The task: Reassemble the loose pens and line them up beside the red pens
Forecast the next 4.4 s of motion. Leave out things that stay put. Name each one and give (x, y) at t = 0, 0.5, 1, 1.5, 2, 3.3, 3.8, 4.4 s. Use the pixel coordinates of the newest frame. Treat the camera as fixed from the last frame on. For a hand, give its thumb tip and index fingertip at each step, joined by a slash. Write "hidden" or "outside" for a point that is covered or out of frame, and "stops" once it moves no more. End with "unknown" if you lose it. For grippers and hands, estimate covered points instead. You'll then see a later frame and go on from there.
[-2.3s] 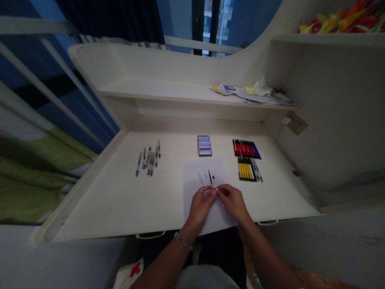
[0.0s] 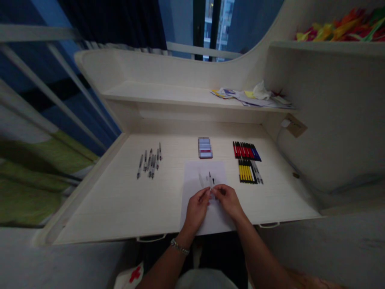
small black pen clicker piece: (214, 181) (214, 181) (214, 180) (210, 189) hidden hidden hidden hidden
right hand: (213, 190)/(212, 192) (219, 180)/(217, 178) (215, 180)/(214, 179) (211, 189)/(208, 187) (216, 180)/(215, 178) (213, 180)/(212, 181) (215, 179)/(216, 179) (213, 176)/(212, 174)

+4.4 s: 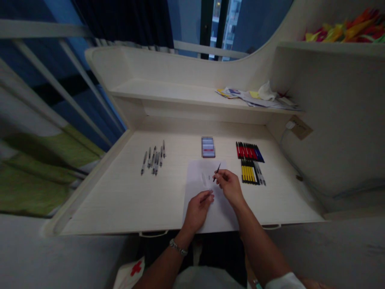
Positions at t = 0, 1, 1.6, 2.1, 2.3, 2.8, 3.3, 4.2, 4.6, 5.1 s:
black ink refill: (217, 172) (207, 184) (211, 184) (211, 184) (211, 185) (206, 185) (209, 184) (211, 185) (211, 188) hidden
clear lower pen barrel: (203, 179) (203, 179) (203, 179) (203, 179) (203, 179) (203, 178) (217, 165) (216, 171) (213, 182) (213, 186)
right hand: (216, 175)/(215, 173) (211, 177)/(210, 177) (217, 170)/(215, 168) (215, 171)/(214, 169) (213, 175)/(212, 173) (203, 178)/(206, 177) (218, 164)/(219, 157) (215, 172)/(214, 164) (214, 177)/(212, 173) (212, 177)/(214, 176)

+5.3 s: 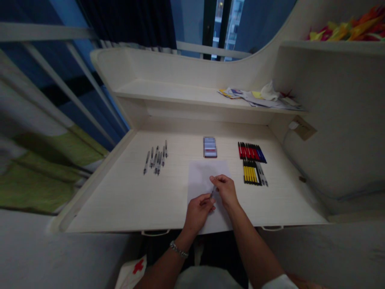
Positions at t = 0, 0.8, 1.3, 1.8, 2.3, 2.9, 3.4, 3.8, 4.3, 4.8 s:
clear pen body with clip: (209, 197) (210, 197) (210, 196) (208, 191) (224, 183) (234, 178) (234, 173) (227, 166) (223, 167) (223, 167)
clear lower pen barrel: (214, 187) (213, 188) (213, 188) (200, 179) (214, 187) (223, 188) (225, 175) (215, 165) stops
left hand: (215, 201)/(214, 196) (215, 200)/(215, 196) (215, 200)/(215, 197) (212, 192)/(211, 190) (216, 197)/(215, 190) (211, 201)/(212, 196) (209, 193)/(211, 187) stops
right hand: (212, 178)/(213, 182) (214, 180)/(213, 180) (215, 179)/(211, 179) (221, 182)/(217, 183) (237, 176)/(232, 178) (244, 168)/(237, 177) (242, 159)/(232, 166) (218, 160)/(217, 163) (214, 165)/(213, 166) (214, 165)/(213, 167)

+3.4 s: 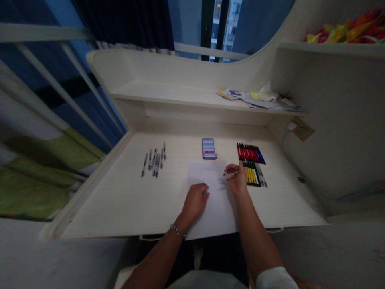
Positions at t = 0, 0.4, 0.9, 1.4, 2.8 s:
clear pen body with clip: (233, 174) (226, 167) (223, 168) (223, 168) (229, 182)
clear lower pen barrel: (225, 177) (214, 167) (214, 168) (213, 168) (216, 184)
left hand: (208, 195)/(211, 189) (208, 195)/(211, 190) (208, 195)/(211, 190) (208, 195)/(211, 190) (217, 187)/(215, 185)
right hand: (241, 161)/(232, 167) (218, 162)/(217, 165) (214, 166)/(212, 168) (213, 167)/(213, 168) (242, 176)/(235, 177)

